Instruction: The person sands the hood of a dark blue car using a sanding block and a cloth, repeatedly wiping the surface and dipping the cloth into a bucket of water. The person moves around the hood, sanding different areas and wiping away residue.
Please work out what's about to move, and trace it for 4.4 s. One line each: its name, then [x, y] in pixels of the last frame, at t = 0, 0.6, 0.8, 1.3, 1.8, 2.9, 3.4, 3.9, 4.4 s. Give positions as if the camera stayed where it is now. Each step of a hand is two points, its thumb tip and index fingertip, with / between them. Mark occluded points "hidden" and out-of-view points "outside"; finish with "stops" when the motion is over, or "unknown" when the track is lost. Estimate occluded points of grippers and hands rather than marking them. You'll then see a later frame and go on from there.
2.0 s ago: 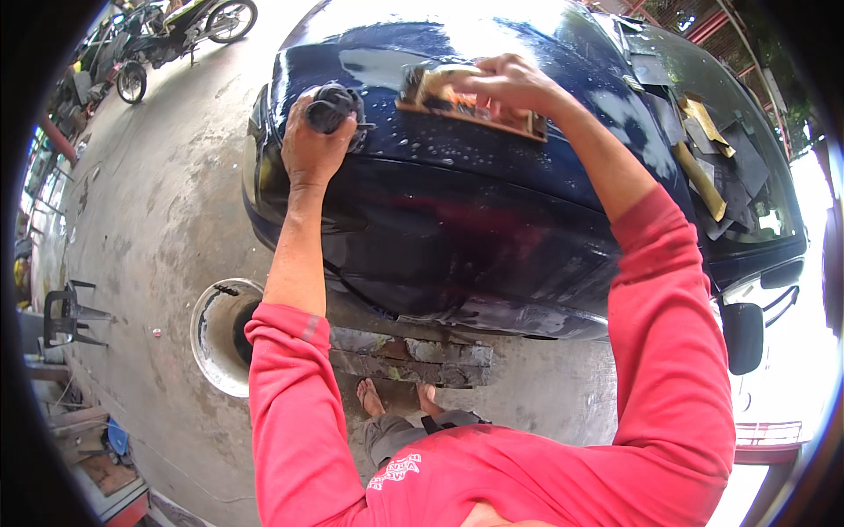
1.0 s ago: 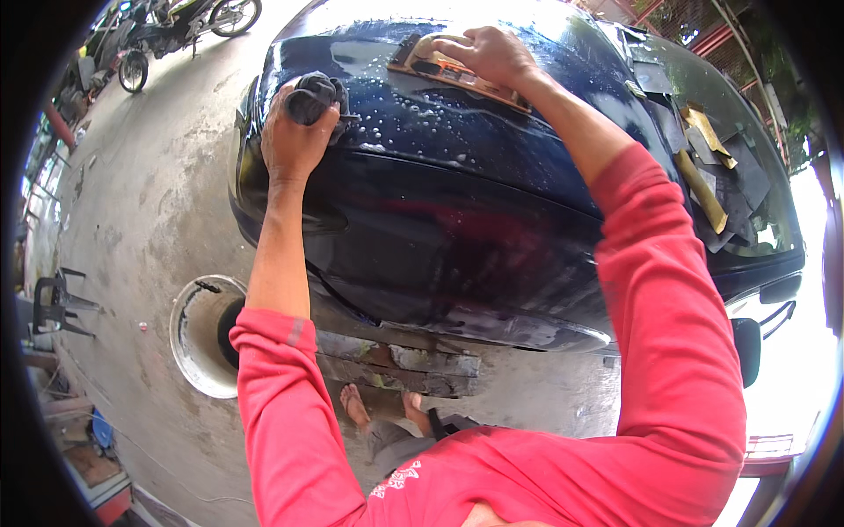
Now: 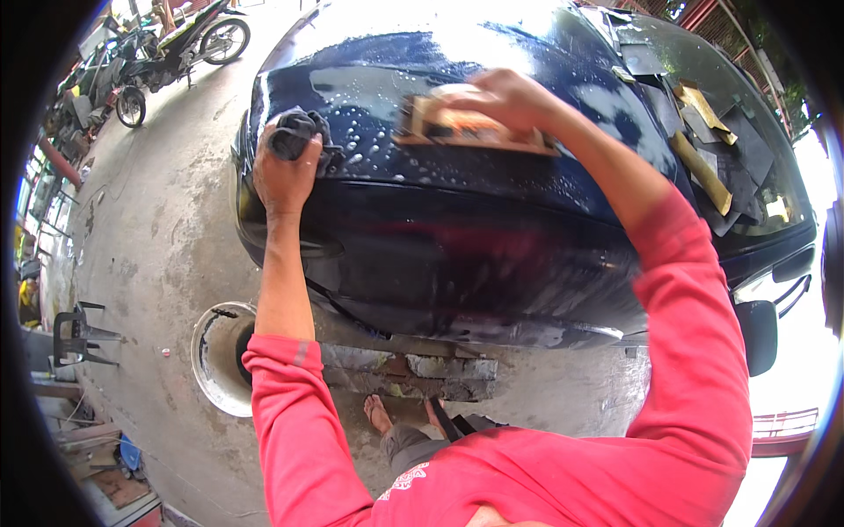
wooden sanding block with handle: [472, 128] [426, 111] [515, 173] [377, 154] [316, 151] [445, 162] [563, 167] [503, 156] [660, 376]
dark grey cloth: [301, 136] [295, 139] [267, 162] [224, 221] [247, 337] [288, 368] [265, 389] [315, 125] [538, 97]
left hand: [316, 135]/[293, 118] [309, 138]/[287, 129] [285, 149]/[265, 143] [219, 215]/[220, 200] [250, 338]/[247, 332] [300, 365]/[284, 356] [259, 381]/[259, 368] [304, 82]/[329, 75] [553, 106]/[525, 59]
right hand: [455, 117]/[466, 108] [409, 94]/[405, 88] [509, 152]/[521, 155] [357, 136]/[366, 120] [304, 140]/[315, 118] [442, 146]/[456, 130] [561, 144]/[565, 136] [479, 143]/[486, 132] [666, 378]/[665, 369]

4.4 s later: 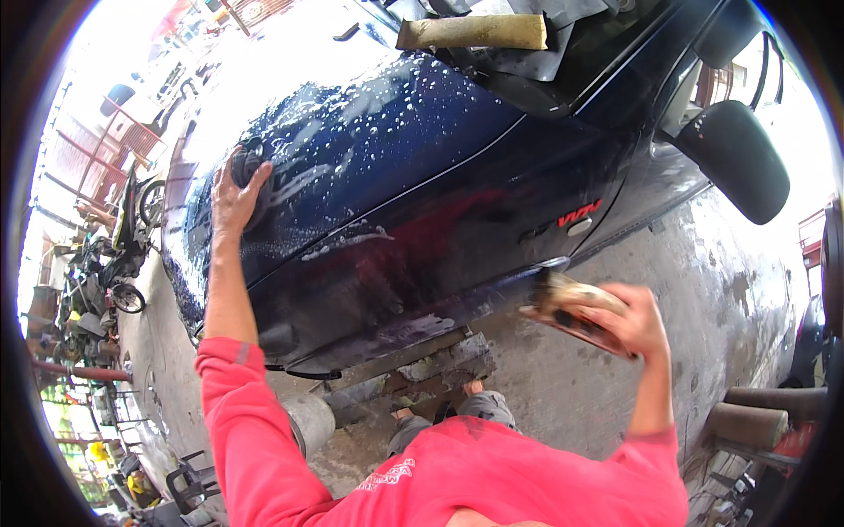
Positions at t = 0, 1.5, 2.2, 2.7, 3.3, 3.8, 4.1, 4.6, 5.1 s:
wooden sanding block with handle: [580, 314] [291, 476] [288, 463] [297, 452] [241, 407] [251, 426] [256, 436] [264, 449] [159, 262]
dark grey cloth: [249, 171] hidden [325, 111] [353, 76] [198, 389] [311, 430] [298, 429] [273, 428] [193, 250]
left hand: [268, 160]/[238, 142] [292, 485]/[290, 474] [274, 462]/[261, 456] [302, 458]/[290, 443] [209, 420]/[217, 398] [305, 421]/[295, 417] [336, 418]/[324, 409] [267, 435]/[260, 433] [180, 265]/[172, 253]
right hand: [587, 314]/[588, 298] [478, 486]/[485, 480] [441, 452]/[431, 431] [319, 105]/[356, 33] [195, 411]/[194, 377] [273, 223]/[288, 159] [289, 228]/[288, 163] [302, 254]/[298, 185] [219, 193]/[263, 177]

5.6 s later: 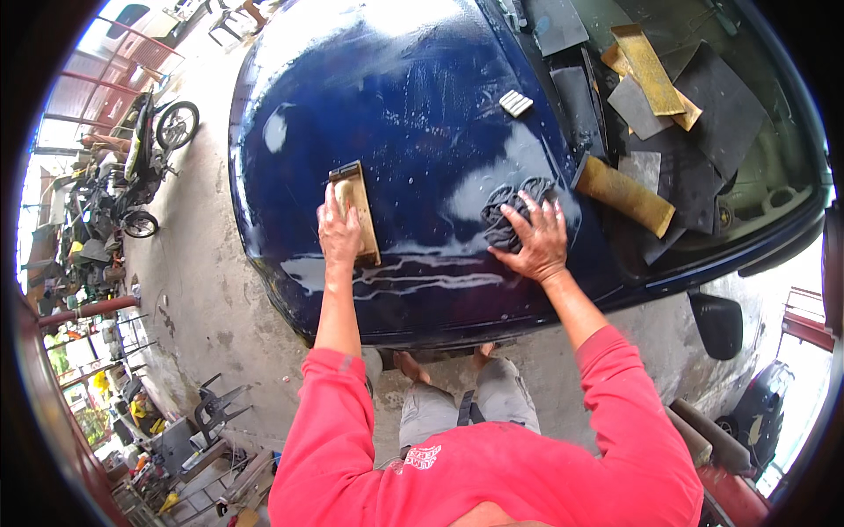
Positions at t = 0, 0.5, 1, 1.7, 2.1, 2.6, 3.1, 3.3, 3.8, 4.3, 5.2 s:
wooden sanding block with handle: [353, 215] [353, 214] [353, 214] [353, 214] [353, 214] [353, 214] [353, 214] [353, 214] [353, 214] [357, 219] [376, 209]
dark grey cloth: [514, 213] [512, 221] [517, 222] [387, 45] [464, 86] [324, 102] [518, 159] [495, 250] [464, 272] [512, 227] [518, 219]
left hand: [351, 207]/[325, 182] [499, 133]/[515, 115] [479, 79]/[488, 69] [438, 224]/[441, 197] [444, 216]/[439, 188] [446, 217]/[440, 188] [445, 209]/[441, 183] [446, 206]/[441, 181] [409, 261]/[409, 238] [353, 231]/[335, 211] [380, 197]/[372, 174]
right hand: [493, 249]/[503, 207] [491, 253]/[500, 210] [495, 255]/[509, 211] [388, 51]/[389, 52] [457, 97]/[468, 61] [333, 104]/[328, 99] [512, 183]/[505, 154] [485, 272]/[481, 244] [466, 300]/[457, 271] [507, 239]/[518, 194] [523, 226]/[536, 189]

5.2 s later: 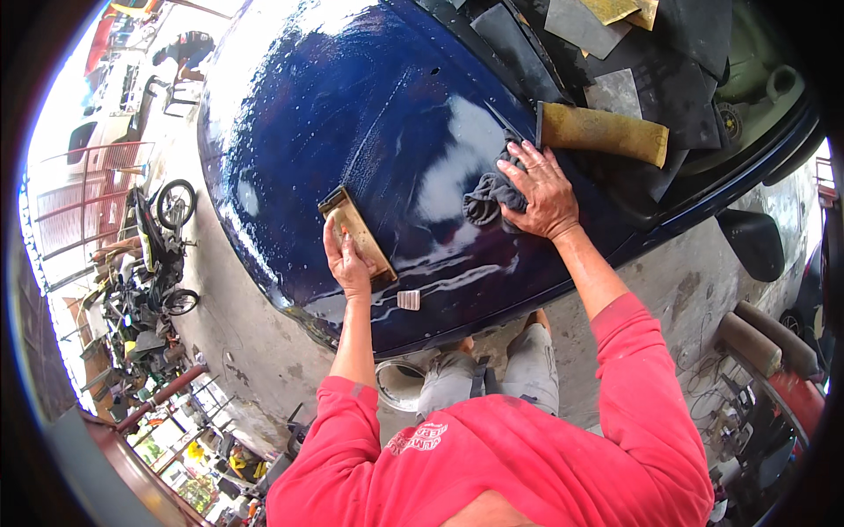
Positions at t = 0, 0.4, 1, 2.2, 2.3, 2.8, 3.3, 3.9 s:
wooden sanding block with handle: [357, 237] [430, 162] [486, 191] [399, 129] [433, 150] [529, 157] [539, 164] [569, 231]
dark grey cloth: [498, 195] [556, 193] [760, 95] [756, 92] [757, 87] [758, 78] [759, 82] [758, 85]
left hand: [357, 223]/[343, 204] [434, 142]/[414, 116] [474, 174]/[456, 153] [388, 112]/[379, 106] [422, 148]/[389, 126] [528, 158]/[502, 135] [535, 155]/[512, 130] [552, 209]/[529, 178]
right hand: [503, 203]/[501, 161] [560, 199]/[557, 170] [756, 97]/[771, 86] [751, 87]/[768, 78] [751, 89]/[768, 79] [761, 82]/[769, 65] stops

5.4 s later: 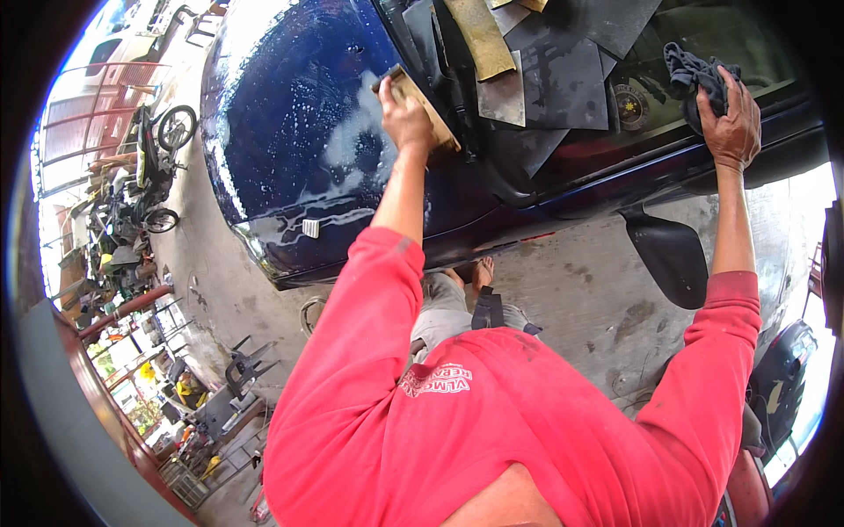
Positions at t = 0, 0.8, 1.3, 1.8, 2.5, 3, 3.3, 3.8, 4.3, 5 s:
wooden sanding block with handle: [418, 113] [440, 167] [416, 143] [402, 116] [448, 178] [426, 161] [397, 82] [406, 104] [414, 129] [408, 104]
left hand: [411, 112]/[391, 91] [430, 154]/[409, 124] [411, 137]/[399, 109] [403, 111]/[384, 87] [439, 164]/[418, 132] [414, 142]/[393, 114] [388, 77]/[368, 55] [398, 97]/[379, 74] [404, 114]/[382, 87] [400, 93]/[382, 68]

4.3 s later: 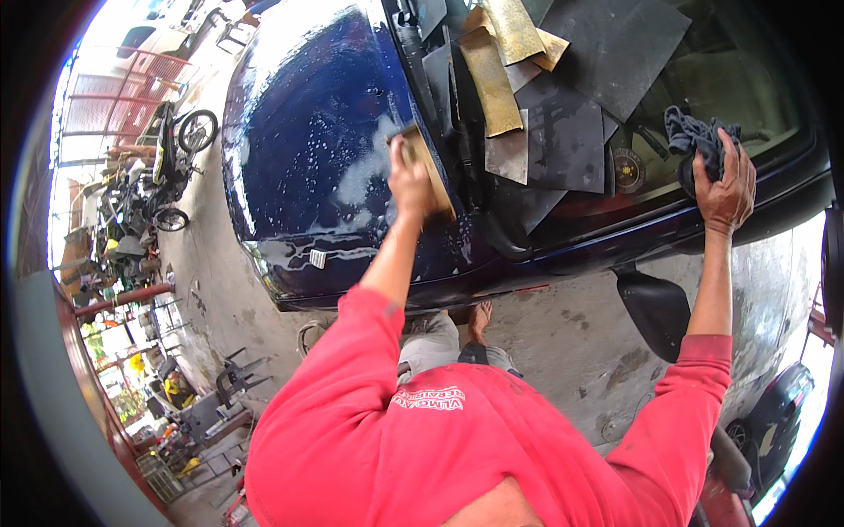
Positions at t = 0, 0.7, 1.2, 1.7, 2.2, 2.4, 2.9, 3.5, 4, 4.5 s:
wooden sanding block with handle: [423, 177] [420, 151] [423, 170] [421, 191] [414, 173] [435, 210] [377, 184] [371, 166] [367, 146] [361, 152]
left hand: [415, 161]/[397, 132] [413, 139]/[398, 113] [419, 160]/[402, 133] [418, 184]/[409, 154] [409, 168]/[399, 143] [423, 197]/[409, 167] [363, 168]/[351, 156] [357, 137]/[348, 124] [355, 115]/[346, 103] [348, 117]/[339, 107]
right hand: [703, 150]/[721, 126] [703, 151]/[722, 128] [706, 148]/[722, 127] [706, 148]/[722, 126] [708, 147]/[723, 126] [707, 146]/[722, 125] [710, 148]/[725, 128] [720, 145]/[742, 129] stops

